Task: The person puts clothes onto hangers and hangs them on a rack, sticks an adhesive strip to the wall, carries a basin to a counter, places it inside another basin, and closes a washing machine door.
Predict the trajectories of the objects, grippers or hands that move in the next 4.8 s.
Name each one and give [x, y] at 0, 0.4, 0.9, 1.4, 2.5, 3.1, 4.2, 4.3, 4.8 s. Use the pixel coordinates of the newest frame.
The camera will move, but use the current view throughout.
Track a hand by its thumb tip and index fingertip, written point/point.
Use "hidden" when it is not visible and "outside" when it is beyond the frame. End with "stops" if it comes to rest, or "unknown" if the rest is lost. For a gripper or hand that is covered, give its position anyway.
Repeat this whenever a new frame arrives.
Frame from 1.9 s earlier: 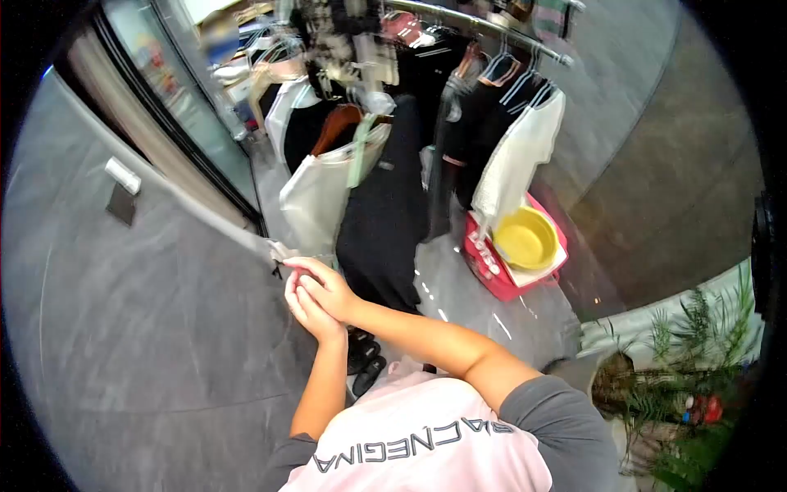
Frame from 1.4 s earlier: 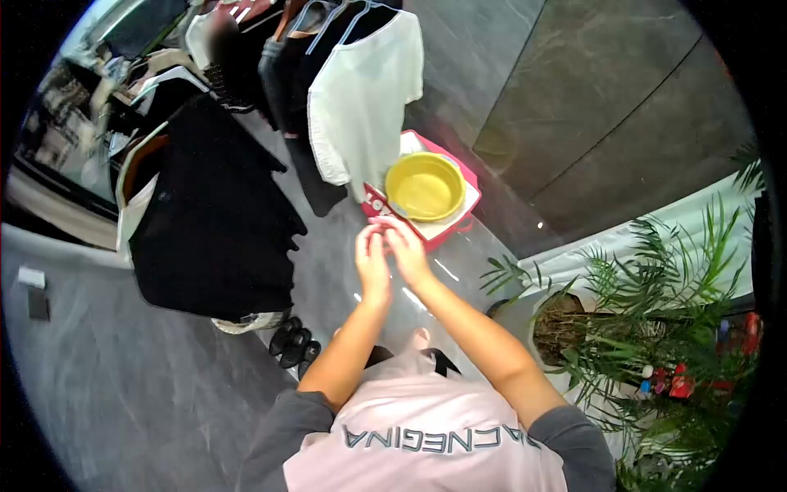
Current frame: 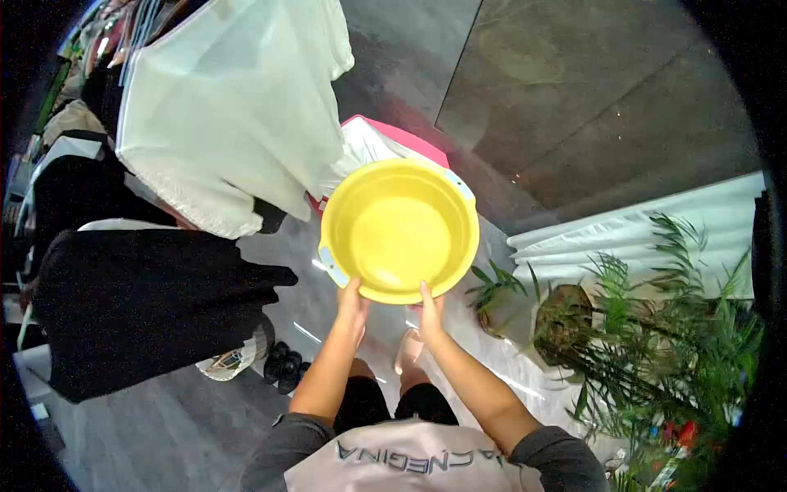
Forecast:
yellow plastic basin: [400, 231] [384, 314] [367, 426] outside outside [657, 480] [689, 454] [691, 453] [701, 447]
left hand: [360, 276]/[357, 264] [310, 315]/[317, 295] [337, 357]/[352, 344] [429, 485]/[436, 478] outside [658, 465]/[662, 456] [689, 445]/[692, 439] [691, 443]/[694, 438] [701, 438]/[703, 434]
right hand: [425, 281]/[431, 275] [428, 366]/[449, 344] [367, 462]/[392, 459] outside outside [639, 490]/[637, 490] [677, 464]/[674, 467] unknown

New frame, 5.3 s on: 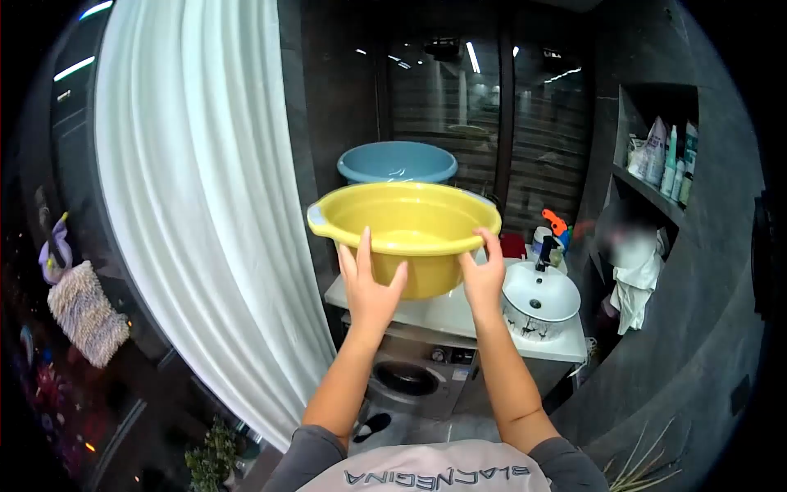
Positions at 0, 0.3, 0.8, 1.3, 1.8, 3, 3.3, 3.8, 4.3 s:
yellow plastic basin: [406, 235] [388, 141] [380, 144] [391, 158] [389, 157] hidden hidden hidden hidden
round washing machine door: hidden hidden hidden hidden hidden [358, 395] [375, 402] [396, 396] [407, 381]
left hand: [404, 267]/[365, 229] [377, 148]/[353, 118] [369, 147]/[353, 124] [376, 163]/[366, 155] [379, 186]/[372, 170] [349, 405]/[338, 395] [378, 408]/[370, 396] [413, 404]/[407, 393] [426, 390]/[432, 380]
right hand: [460, 249]/[476, 232] [439, 136]/[451, 124] [412, 137]/[420, 129] [410, 161]/[419, 152] [388, 187]/[391, 171] [356, 406]/[347, 393] [383, 422]/[383, 405] [420, 414]/[436, 408] [437, 385]/[445, 388]

